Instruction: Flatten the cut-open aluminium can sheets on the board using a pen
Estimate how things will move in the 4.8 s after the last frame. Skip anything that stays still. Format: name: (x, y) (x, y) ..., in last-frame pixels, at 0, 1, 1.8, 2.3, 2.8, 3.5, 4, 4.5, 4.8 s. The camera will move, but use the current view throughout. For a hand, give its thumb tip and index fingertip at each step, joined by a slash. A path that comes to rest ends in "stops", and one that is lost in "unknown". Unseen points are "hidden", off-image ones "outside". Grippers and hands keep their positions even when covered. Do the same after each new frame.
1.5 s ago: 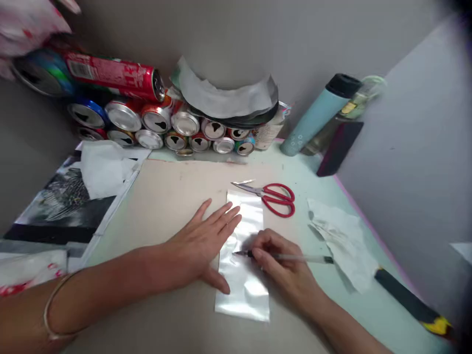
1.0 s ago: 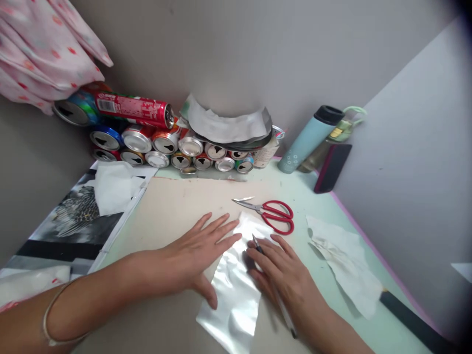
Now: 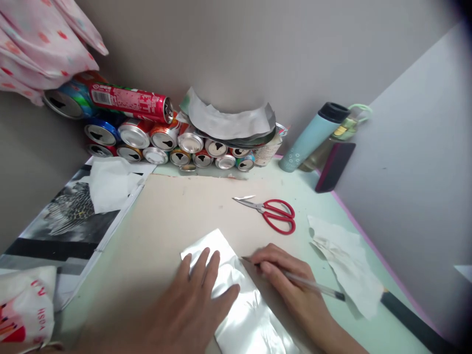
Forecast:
flat silver aluminium can sheet: (237, 300) (234, 295) (228, 272) (228, 271) (226, 291) (249, 289) (251, 293) stops
clear pen with black grip: (294, 278) (273, 299) (278, 279) (278, 278) (277, 287) (299, 295) (291, 289) stops
left hand: (190, 317)/(236, 289) (205, 326)/(230, 279) (207, 247)/(204, 247) (209, 243)/(207, 243) (195, 287)/(188, 282) (232, 348)/(250, 249) (229, 319)/(252, 247) stops
right hand: (259, 260)/(252, 269) (245, 313)/(245, 261) (256, 270)/(259, 239) (261, 265)/(259, 239) (258, 276)/(257, 252) (267, 276)/(254, 283) (262, 267)/(265, 283) stops

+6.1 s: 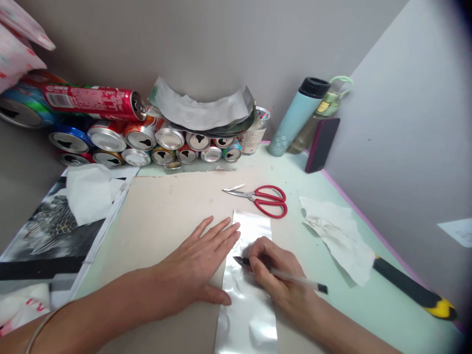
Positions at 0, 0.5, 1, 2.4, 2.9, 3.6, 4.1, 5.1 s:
right hand: (250, 254)/(255, 269) (250, 259)/(256, 272) (249, 263)/(256, 275) (251, 266)/(259, 278) (251, 267)/(259, 281) (250, 269)/(259, 282) (249, 268)/(258, 281) (249, 260)/(254, 272)

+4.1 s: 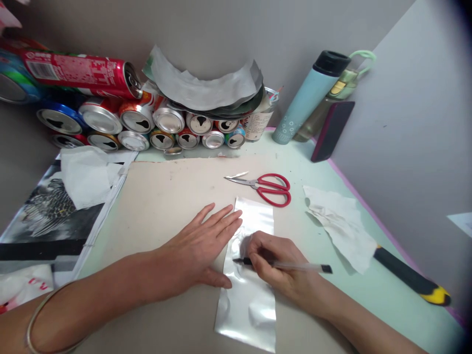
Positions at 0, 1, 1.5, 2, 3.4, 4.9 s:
flat silver aluminium can sheet: (248, 271) (248, 270) (248, 270) (248, 270) (248, 269) (228, 265)
clear pen with black grip: (282, 265) (281, 261) (284, 258) (284, 257) (291, 249) (280, 247)
left hand: (230, 287)/(244, 223) (228, 286)/(241, 223) (228, 286)/(242, 223) (229, 286)/(242, 223) (232, 283)/(247, 223) (224, 253)/(238, 214)
right hand: (251, 253)/(260, 266) (251, 246)/(256, 258) (254, 239)/(257, 252) (255, 238)/(259, 252) (261, 234)/(266, 249) (266, 226)/(260, 221)

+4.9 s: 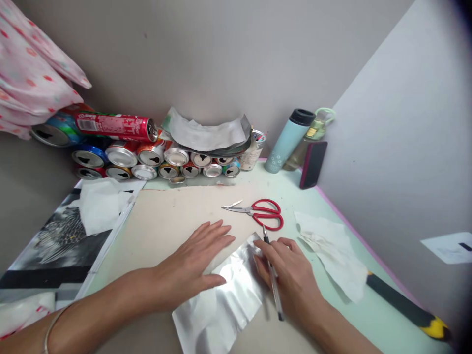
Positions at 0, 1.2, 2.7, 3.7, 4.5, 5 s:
flat silver aluminium can sheet: (225, 293) (217, 315) stops
clear pen with black grip: (273, 273) (276, 285) (274, 292) stops
left hand: (222, 281)/(235, 241) (227, 311)/(221, 277) (227, 303)/(220, 280) stops
right hand: (260, 252)/(254, 247) (244, 275)/(252, 285) (245, 280)/(249, 293) (242, 280)/(249, 293) (242, 276)/(248, 289) (243, 279)/(250, 294)

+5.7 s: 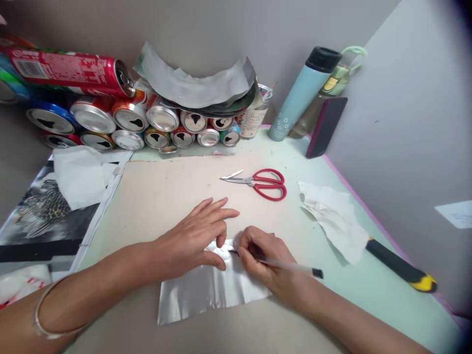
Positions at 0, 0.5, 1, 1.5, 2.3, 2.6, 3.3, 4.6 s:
clear pen with black grip: (275, 262) (275, 262) (278, 261) (276, 263) (276, 252) (275, 253) (283, 241) (273, 242)
right hand: (241, 249)/(248, 260) (240, 246)/(248, 257) (244, 250)/(251, 261) (241, 249)/(247, 259) (242, 241)/(250, 251) (243, 243)/(249, 253) (250, 232)/(257, 245) (240, 233)/(250, 245)

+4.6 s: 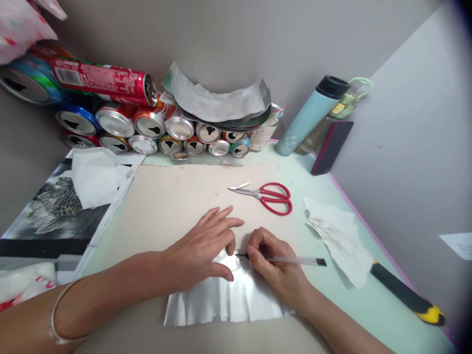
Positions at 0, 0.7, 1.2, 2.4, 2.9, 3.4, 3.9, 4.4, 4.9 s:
clear pen with black grip: (280, 259) (281, 258) (283, 261) (291, 247) (295, 260) (286, 257) (281, 263) (288, 259) (277, 266)
right hand: (248, 246)/(257, 259) (250, 245)/(258, 259) (251, 246)/(260, 262) (258, 233)/(266, 248) (258, 242)/(269, 257) (252, 244)/(264, 259) (248, 248)/(259, 262) (254, 244)/(266, 259) (238, 259)/(246, 266)

